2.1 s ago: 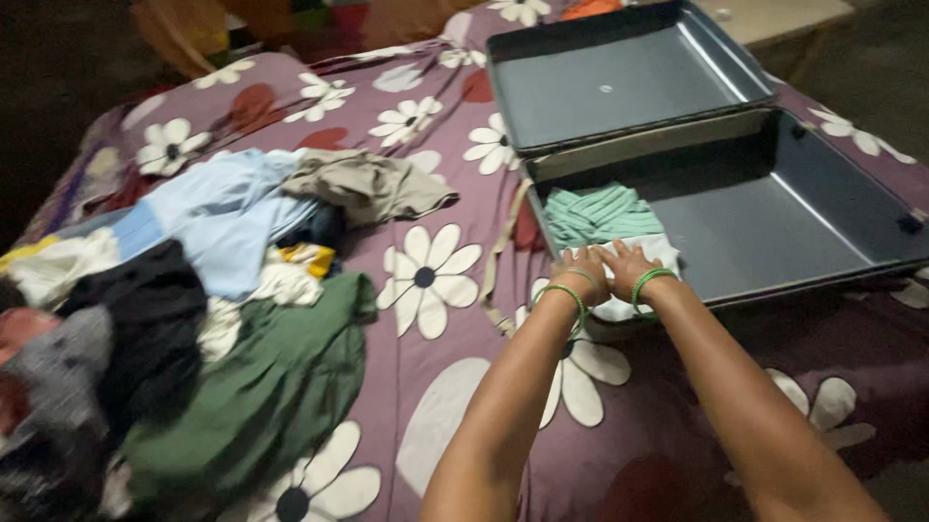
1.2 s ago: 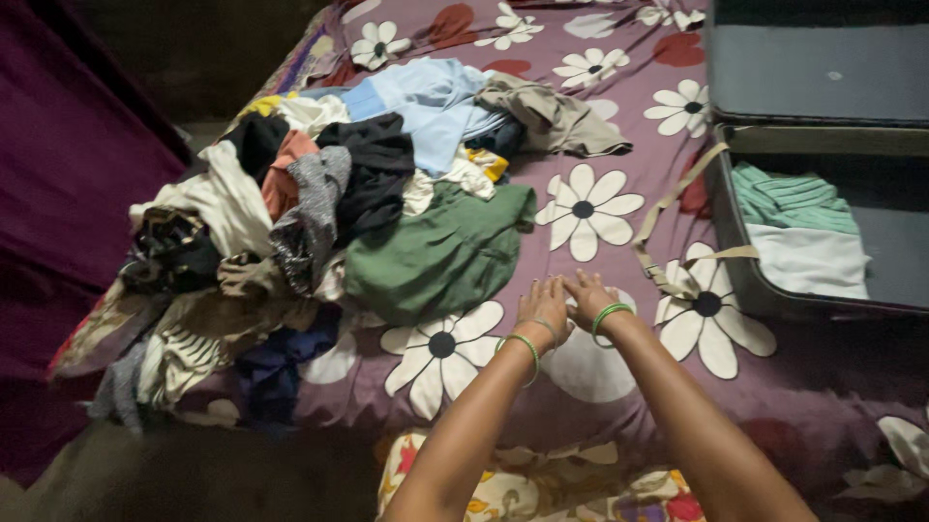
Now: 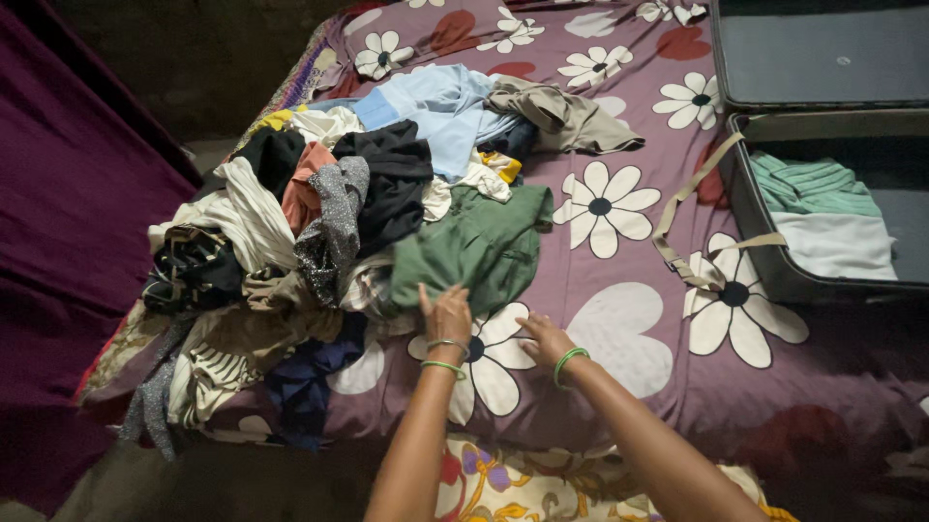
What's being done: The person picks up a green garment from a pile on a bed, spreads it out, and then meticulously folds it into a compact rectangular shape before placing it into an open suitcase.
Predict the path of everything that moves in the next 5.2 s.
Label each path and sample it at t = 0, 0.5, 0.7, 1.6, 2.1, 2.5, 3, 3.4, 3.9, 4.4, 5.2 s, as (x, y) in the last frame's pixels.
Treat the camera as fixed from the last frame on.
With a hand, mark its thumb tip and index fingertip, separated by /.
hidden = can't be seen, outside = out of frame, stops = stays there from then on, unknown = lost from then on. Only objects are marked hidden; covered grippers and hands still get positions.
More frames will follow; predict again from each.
dark green sleeveless dress: (475, 249) (511, 291) (534, 327) (600, 349) (607, 348) (605, 358) (603, 359) (647, 374) (723, 382) (692, 379) (684, 374)
left hand: (465, 302)/(466, 292) (588, 387)/(597, 371) (651, 445)/(660, 425) (581, 405)/(558, 361) outside (646, 422)/(648, 419) (510, 385)/(516, 379) (667, 511)/(676, 505) outside/(819, 496) (507, 334)/(497, 314) (509, 376)/(494, 323)
right hand: (520, 343)/(516, 316) (594, 328)/(582, 329) (627, 370)/(625, 361) (750, 374)/(748, 358) (654, 417)/(640, 391) (663, 379)/(660, 360) (669, 451)/(640, 398) (808, 398)/(770, 371) (920, 330)/(885, 301) (727, 275)/(716, 274) (728, 241)/(715, 220)

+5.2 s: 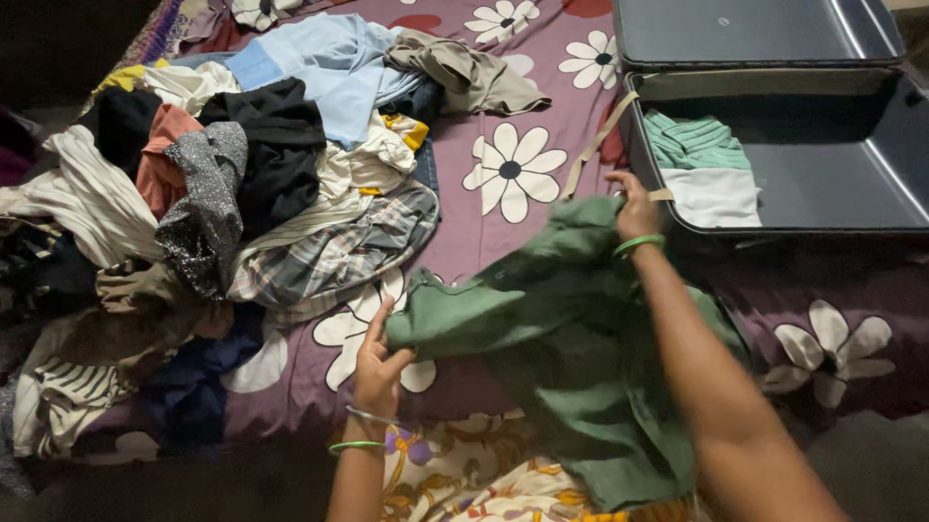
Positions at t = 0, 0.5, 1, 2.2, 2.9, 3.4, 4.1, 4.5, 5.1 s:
dark green sleeveless dress: (581, 334) (728, 242) (590, 210) (499, 282) (498, 272) (506, 261) (515, 279) (541, 287) (527, 291)
left hand: (412, 355)/(394, 301) (722, 397)/(737, 352) (510, 283)/(498, 249) (353, 301)/(343, 281) (399, 213)/(385, 185) (456, 292)/(453, 261) (449, 371)/(443, 329) (414, 379)/(445, 353) (462, 396)/(484, 359)
right hand: (620, 203)/(608, 184) outside outside (592, 201)/(601, 178) (595, 152)/(605, 115) (578, 308)/(569, 283) (666, 421)/(710, 397) (840, 343)/(837, 302) (712, 336)/(714, 322)

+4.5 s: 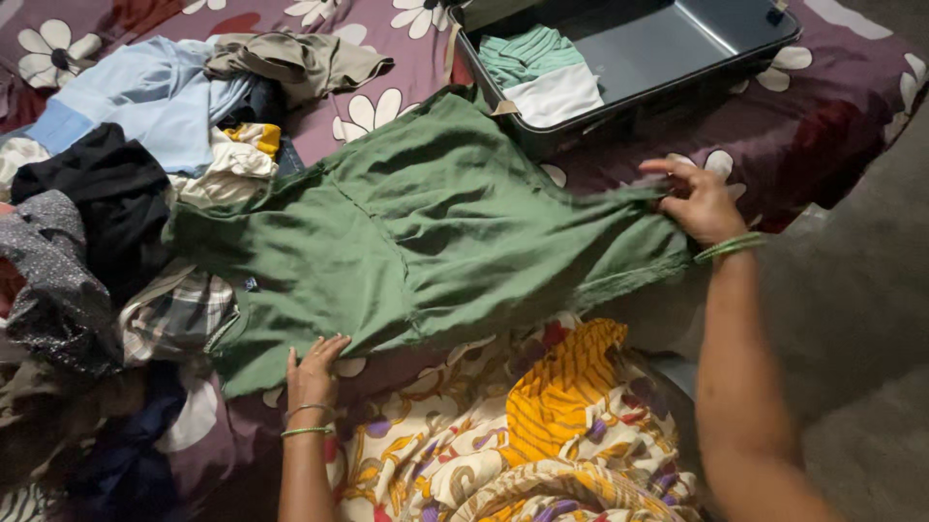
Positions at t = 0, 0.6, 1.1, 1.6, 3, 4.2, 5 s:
dark green sleeveless dress: (406, 244) (399, 252) (399, 253) (390, 257) (395, 233) (407, 249) (388, 231)
left hand: (325, 374)/(347, 338) (375, 371)/(381, 329) (383, 383)/(381, 335) (409, 376)/(407, 326) (274, 359)/(268, 362) (264, 376)/(246, 373) (232, 334)/(208, 332)
right hand: (665, 203)/(652, 167) (575, 233)/(573, 220) (635, 194)/(631, 196) (497, 282)/(485, 255) (541, 297)/(537, 295) (645, 279)/(655, 262) (618, 215)/(621, 199)

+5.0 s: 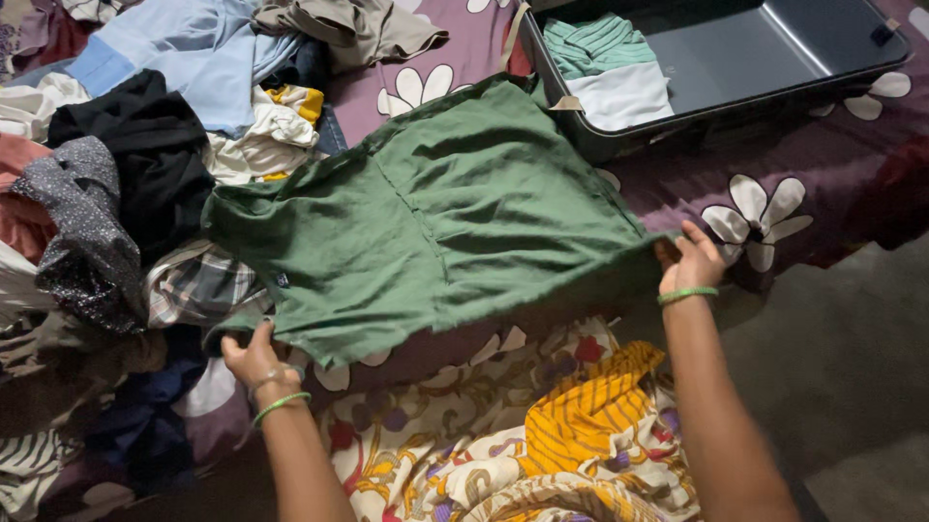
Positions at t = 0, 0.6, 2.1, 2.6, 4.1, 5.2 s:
dark green sleeveless dress: (436, 232) (432, 219) (425, 204) (429, 205) (426, 212) (438, 208)
left hand: (269, 322)/(245, 317) (262, 266)/(238, 270) (311, 280)/(286, 252) (303, 283)/(281, 255) (470, 259)/(460, 228) (473, 254)/(459, 223)
right hand: (678, 238)/(683, 222) (629, 183)/(643, 166) (589, 215)/(595, 192) (600, 216)/(604, 193) (475, 246)/(473, 216) (524, 229)/(526, 198)

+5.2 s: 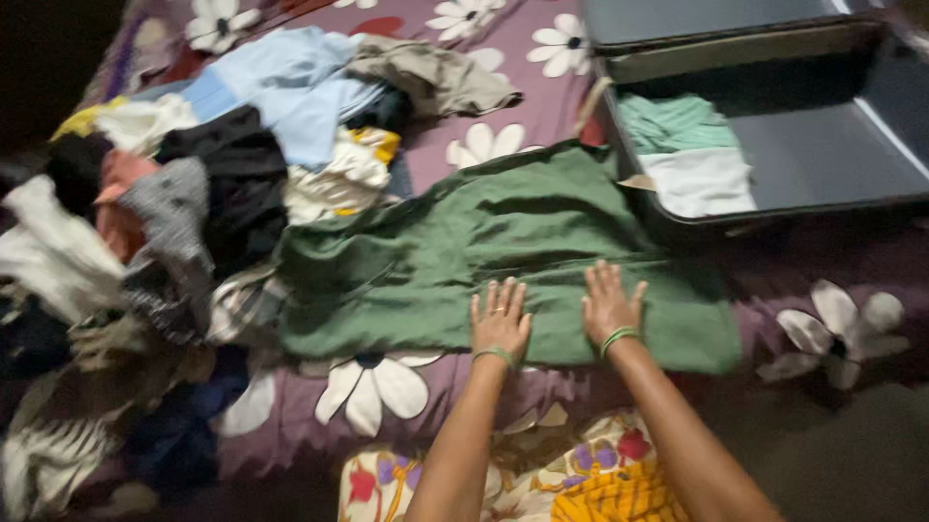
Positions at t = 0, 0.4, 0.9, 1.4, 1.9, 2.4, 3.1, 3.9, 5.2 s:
dark green sleeveless dress: (501, 264) (494, 262) (484, 261) (476, 258) (480, 259) (491, 261) (488, 286) (477, 280) (483, 302)
left hand: (529, 317)/(520, 283) (462, 324)/(456, 292) (370, 326)/(355, 295) (349, 329)/(338, 299) (339, 341)/(323, 304) (322, 350)/(336, 322) (322, 409)/(342, 372) (428, 333)/(417, 300) (417, 352)/(401, 331)
right hand: (586, 297)/(592, 266) (511, 323)/(511, 293) (448, 322)/(448, 293) (377, 318)/(366, 291) (386, 329)/(377, 298) (607, 369)/(594, 327) (679, 352)/(640, 313) (468, 299)/(465, 290) (331, 366)/(323, 351)

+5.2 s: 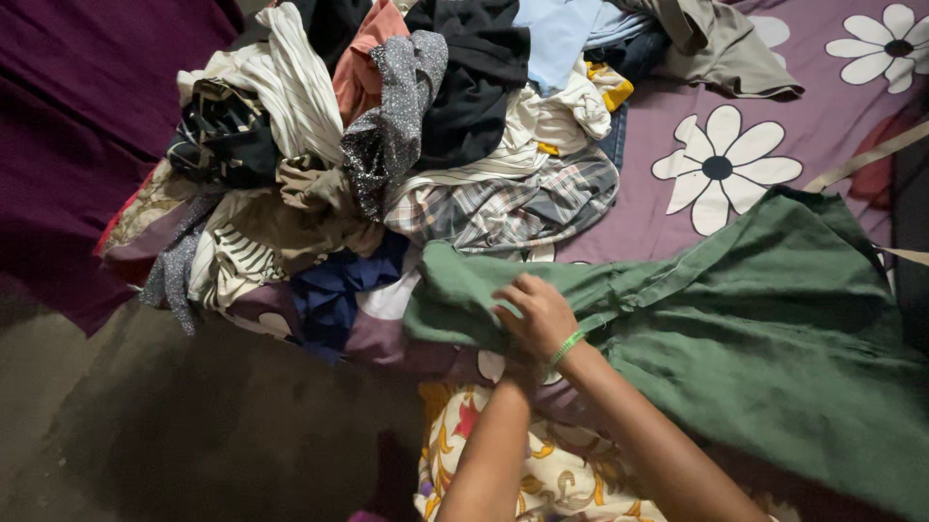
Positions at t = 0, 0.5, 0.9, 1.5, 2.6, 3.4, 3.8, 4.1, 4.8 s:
dark green sleeveless dress: (668, 326) (687, 326) (693, 332) (683, 337) (684, 309) (647, 332) (654, 336) (678, 358) (686, 351)
left hand: (552, 331)/(546, 302) (546, 338)/(541, 314) (572, 369)/(572, 344) (691, 376)/(699, 354) (711, 374)/(729, 342) (693, 378)/(691, 353) (664, 413)/(672, 393) (637, 406)/(661, 394) (630, 333)/(640, 323)
right hand: (497, 314)/(497, 296) (472, 334)/(462, 315) (595, 342)/(584, 317) (707, 298)/(698, 285) (897, 159)/(907, 152) outside/(925, 448) outside (830, 433)/(828, 412) (754, 452)/(752, 425)

